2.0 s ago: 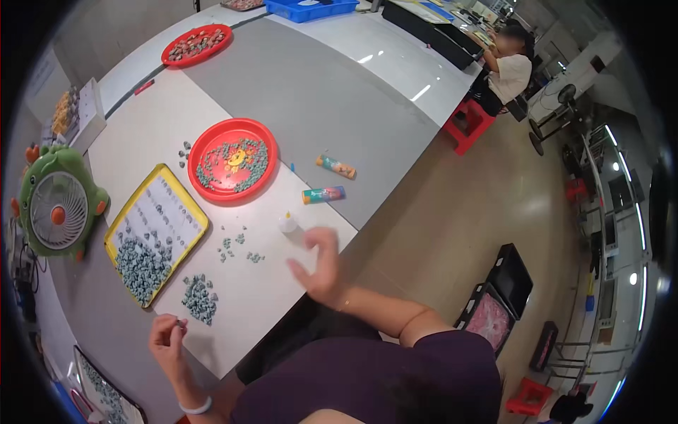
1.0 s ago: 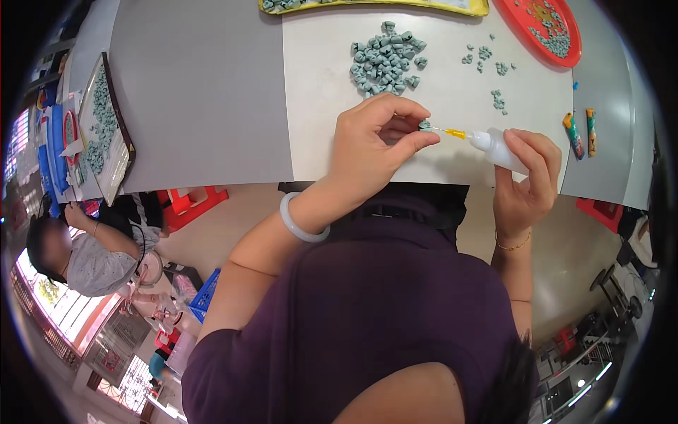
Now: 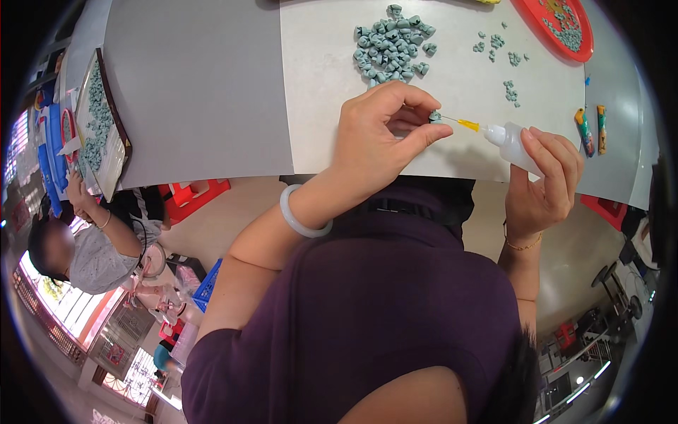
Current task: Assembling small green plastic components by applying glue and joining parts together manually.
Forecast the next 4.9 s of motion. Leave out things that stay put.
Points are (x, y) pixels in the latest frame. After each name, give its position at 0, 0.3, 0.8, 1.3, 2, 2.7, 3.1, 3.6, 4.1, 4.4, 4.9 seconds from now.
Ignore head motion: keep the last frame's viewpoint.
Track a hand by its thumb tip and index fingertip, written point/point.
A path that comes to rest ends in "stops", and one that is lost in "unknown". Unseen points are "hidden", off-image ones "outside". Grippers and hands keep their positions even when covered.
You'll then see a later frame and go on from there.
white glue bottle with yellow nozzle: (517, 146) (512, 146) (519, 143) (568, 120) stops
green plastic body piece: (435, 117) (435, 117) (435, 117) (437, 118) (435, 118) (438, 130) (439, 138) (443, 133) (441, 139) (440, 144) (441, 138)
tiny green plastic part: hidden hidden hidden hidden hidden (459, 132) (444, 137) (449, 132) (445, 138) (444, 141) (444, 135)
left hand: (441, 133)/(436, 107) (441, 132)/(434, 109) (442, 133)/(436, 107) (441, 129)/(437, 108) (435, 129)/(437, 105) (439, 144)/(443, 119) (442, 150)/(443, 126) (440, 143)/(447, 121) (427, 135)/(442, 125) (426, 140)/(438, 128) (422, 134)/(437, 124)
right hand: (519, 145)/(523, 132) (514, 143)/(517, 129) (517, 143)/(525, 127) (578, 132)/(593, 139) (511, 117)/(511, 111) (468, 133)/(472, 130) (454, 137)/(460, 133) (449, 138)/(457, 125) (443, 142)/(457, 134) (442, 146)/(458, 137) (438, 143)/(449, 127)

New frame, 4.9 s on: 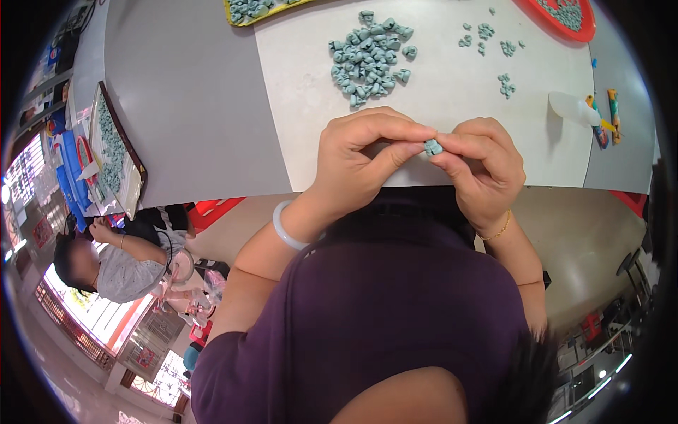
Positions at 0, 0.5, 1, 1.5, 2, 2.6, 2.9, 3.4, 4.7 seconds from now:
left hand: (412, 145)/(426, 134) (414, 142)/(428, 131) (414, 144)/(425, 135) (413, 143)/(425, 135) (413, 143)/(428, 136) (407, 150)/(433, 134) (408, 150)/(434, 135) (414, 156)/(437, 132) (329, 43)/(334, 40)

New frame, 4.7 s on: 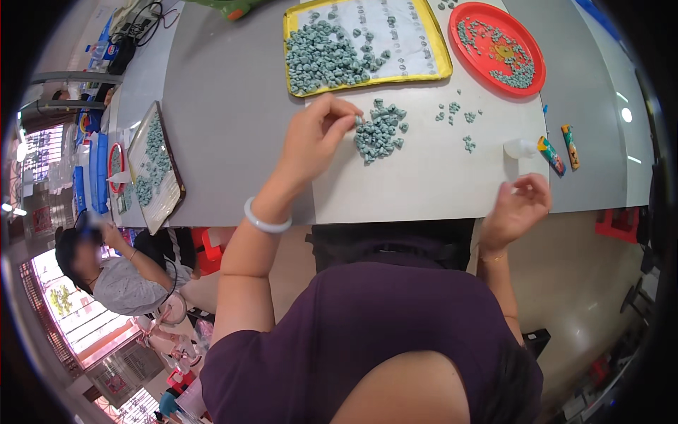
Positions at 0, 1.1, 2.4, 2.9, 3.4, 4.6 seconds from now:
white glue bottle with yellow nozzle: (519, 148) (467, 183) (469, 182) (517, 149) stops
green plastic body piece: (358, 119) (409, 174) (408, 174) (403, 173) (405, 174) (408, 183)
left hand: (352, 117)/(355, 115) (416, 185)/(408, 168) (414, 183)/(407, 169) (410, 180)/(404, 164) (412, 181)/(405, 167) (410, 189)/(409, 173)
right hand: (506, 182)/(533, 173) (474, 184)/(466, 170) (476, 183)/(469, 169) (518, 154)/(534, 146) (471, 156)/(472, 152) (419, 183)/(423, 178)

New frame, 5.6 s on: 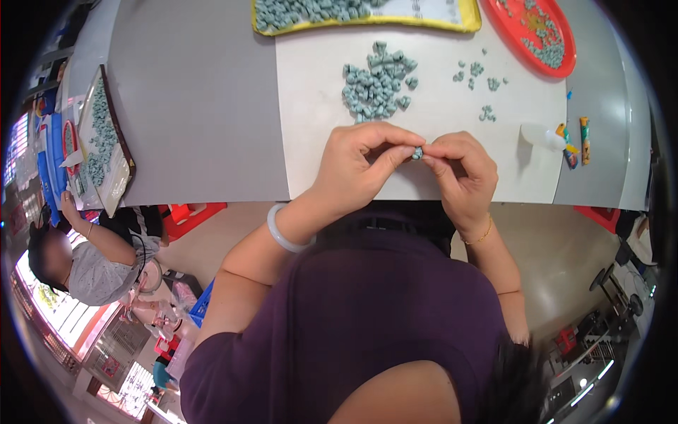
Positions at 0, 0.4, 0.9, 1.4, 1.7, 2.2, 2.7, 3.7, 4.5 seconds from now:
white glue bottle with yellow nozzle: (540, 136) (540, 136) (540, 136) (538, 135) (485, 160) (489, 164) (486, 163) (544, 130) (545, 129)
left hand: (408, 150)/(418, 141) (377, 38)/(368, 25) (370, 54)/(391, 51) (412, 150)/(414, 132) (422, 147)/(417, 128) (427, 149)/(418, 129) (426, 150)/(415, 129) (422, 149)/(414, 131) (420, 150)/(417, 130)
right hand: (427, 155)/(430, 150) (435, 152)/(443, 126) (431, 151)/(435, 129) (526, 139)/(538, 120) (472, 167)/(483, 137) (496, 165)/(495, 150) (494, 165)/(491, 151) (529, 125)/(548, 117) (486, 126)/(487, 120)

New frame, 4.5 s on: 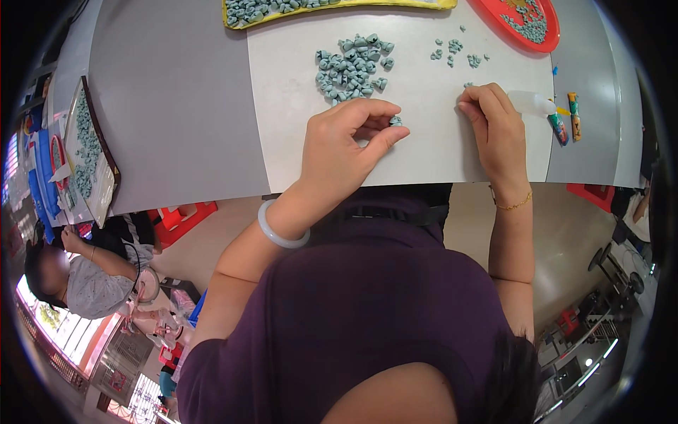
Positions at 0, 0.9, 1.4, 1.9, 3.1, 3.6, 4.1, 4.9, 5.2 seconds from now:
tiny green plastic part: hidden (445, 104) (441, 95) (441, 99) (445, 107) (416, 125) stops
right hand: (469, 104)/(470, 98) (457, 108)/(459, 105) (455, 97)/(454, 94) (453, 97)/(454, 93) (459, 110)/(458, 103) (426, 124)/(428, 120) (413, 132)/(417, 125) stops

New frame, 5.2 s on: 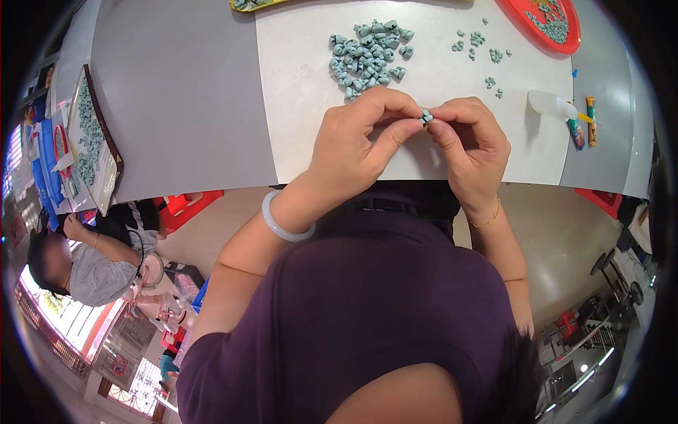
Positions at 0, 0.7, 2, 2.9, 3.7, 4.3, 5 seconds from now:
tiny green plastic part: (429, 119) hidden hidden hidden (446, 107) (449, 107) (437, 126)
left hand: (417, 124)/(413, 114) (419, 116)/(417, 92) (421, 123)/(417, 99) (413, 139)/(413, 113) (412, 137)/(413, 116) (412, 138)/(416, 111) (415, 137)/(420, 116)
right hand: (431, 122)/(433, 113) (436, 124)/(434, 112) (446, 156)/(444, 142) (451, 116)/(454, 110) (463, 118)/(463, 105) (465, 110)/(466, 106) (446, 128)/(449, 125)

